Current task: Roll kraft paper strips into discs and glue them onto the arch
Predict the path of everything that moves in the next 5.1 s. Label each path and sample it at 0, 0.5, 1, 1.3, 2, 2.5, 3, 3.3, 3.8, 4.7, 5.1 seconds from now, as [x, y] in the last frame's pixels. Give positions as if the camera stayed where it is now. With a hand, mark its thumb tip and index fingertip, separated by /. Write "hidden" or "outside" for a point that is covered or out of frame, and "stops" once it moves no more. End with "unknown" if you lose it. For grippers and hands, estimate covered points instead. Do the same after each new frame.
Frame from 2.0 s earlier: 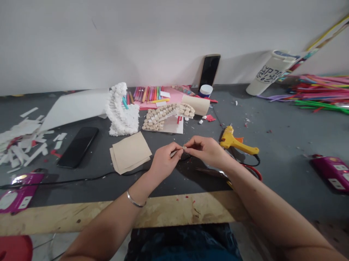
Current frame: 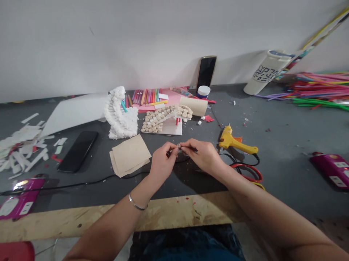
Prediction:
small rolled kraft paper disc: [179, 146] [180, 147] [181, 145] [181, 145] [184, 150] [182, 147] [183, 147] [182, 147] [181, 146] [180, 145] [177, 142]
left hand: [178, 149]/[178, 153] [179, 149]/[180, 152] [181, 149]/[180, 154] [181, 151]/[181, 155] [184, 151]/[180, 151] [180, 148]/[180, 146] [179, 150]/[181, 147] [180, 150]/[181, 148] [181, 148]/[183, 145] [179, 145]/[178, 145] [177, 142]/[175, 144]
right hand: [183, 148]/[181, 149] [181, 149]/[180, 148] [183, 148]/[184, 146] [183, 148]/[185, 148] [184, 152]/[184, 151] [184, 147]/[185, 148] [182, 147]/[182, 155] [180, 150]/[182, 151] [183, 149]/[182, 149] [186, 141]/[186, 145] [197, 132]/[196, 135]

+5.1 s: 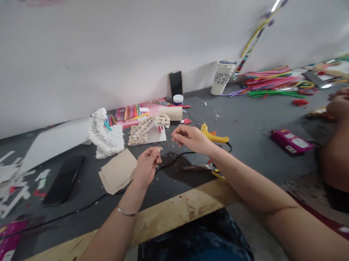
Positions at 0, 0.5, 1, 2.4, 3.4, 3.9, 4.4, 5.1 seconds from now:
small rolled kraft paper disc: [161, 149] [154, 149] [152, 150] [150, 149] [153, 150] stops
yellow hot glue gun: [210, 136] [207, 136] [188, 138] [178, 159] [180, 140] [183, 139] stops
left hand: [160, 149]/[160, 151] [153, 149]/[154, 151] [151, 149]/[152, 155] [148, 148]/[150, 156] [149, 150]/[153, 156] [150, 148]/[153, 156] [150, 149]/[154, 155] [151, 150]/[155, 155]
right hand: [175, 137]/[175, 139] [212, 144]/[210, 136] [182, 146]/[182, 145] [170, 164]/[180, 163] [179, 150]/[167, 142] [173, 158]/[157, 150] [171, 159]/[156, 152] [171, 158]/[158, 152]

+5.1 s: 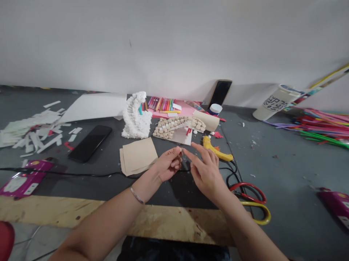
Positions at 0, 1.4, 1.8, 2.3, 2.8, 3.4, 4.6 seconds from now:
small rolled kraft paper disc: [181, 149] [186, 152] [187, 154] [186, 153] [185, 150] [182, 145] [184, 148]
yellow hot glue gun: [213, 149] [213, 149] [213, 149] [213, 149] [213, 149] [213, 149] [234, 150]
left hand: [181, 147]/[181, 153] [189, 151]/[183, 155] [192, 157]/[186, 155] [192, 157]/[189, 151] [188, 151]/[186, 149] [181, 145]/[184, 148] [185, 151]/[184, 149]
right hand: [195, 163]/[184, 152] [202, 161]/[188, 154] [205, 162]/[190, 155] [204, 160]/[190, 153] [204, 158]/[193, 149] [207, 152]/[201, 143] [223, 149]/[225, 147]

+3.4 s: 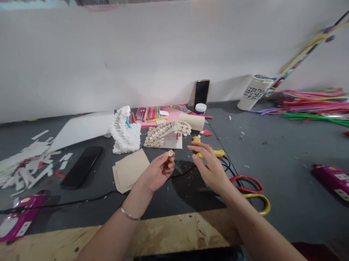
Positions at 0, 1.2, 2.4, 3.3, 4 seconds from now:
yellow hot glue gun: [203, 150] [220, 148] [198, 171] [197, 170] [203, 153]
left hand: [170, 153]/[173, 155] [175, 158]/[174, 156] [173, 154]/[173, 154] stops
right hand: [195, 155]/[189, 148] [210, 150]/[212, 147] [195, 168]/[196, 170] [196, 170]/[199, 173] [209, 158]/[206, 144]

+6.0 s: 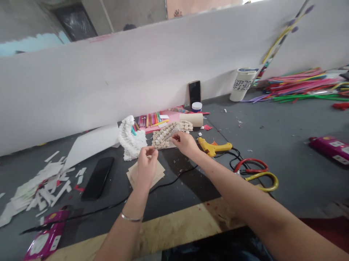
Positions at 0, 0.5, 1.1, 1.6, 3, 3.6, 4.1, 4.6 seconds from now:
left hand: [158, 150]/[155, 149] [156, 157]/[155, 150] [162, 157]/[158, 150] [161, 156]/[158, 150] [162, 157]/[157, 151] [155, 155]/[155, 150] [152, 157]/[157, 158] [162, 161]/[164, 163]
right hand: [173, 140]/[172, 139] [173, 141]/[172, 141] [171, 141]/[171, 142] [172, 142]/[172, 143] [173, 143]/[168, 143] [175, 143]/[169, 143] [167, 141]/[165, 140] [192, 147]/[202, 157]

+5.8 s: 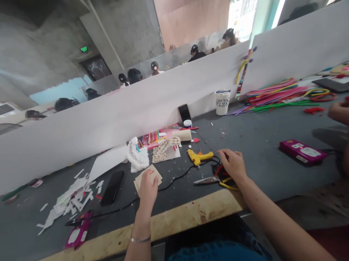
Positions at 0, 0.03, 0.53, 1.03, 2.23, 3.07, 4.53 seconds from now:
square kraft paper sheet: [147, 180] [147, 180] [147, 180] [147, 180] [147, 180] [154, 183] [177, 167]
left hand: [155, 176]/[154, 171] [156, 172]/[154, 168] [157, 160]/[153, 155] [162, 164]/[158, 160] [171, 172]/[173, 180] [147, 178]/[146, 175] [169, 163]/[172, 164]
right hand: [221, 153]/[218, 154] [220, 153]/[217, 154] [218, 153]/[217, 156] [219, 154]/[221, 157] [208, 150]/[209, 150] [181, 164]/[180, 166] [183, 161]/[183, 165]

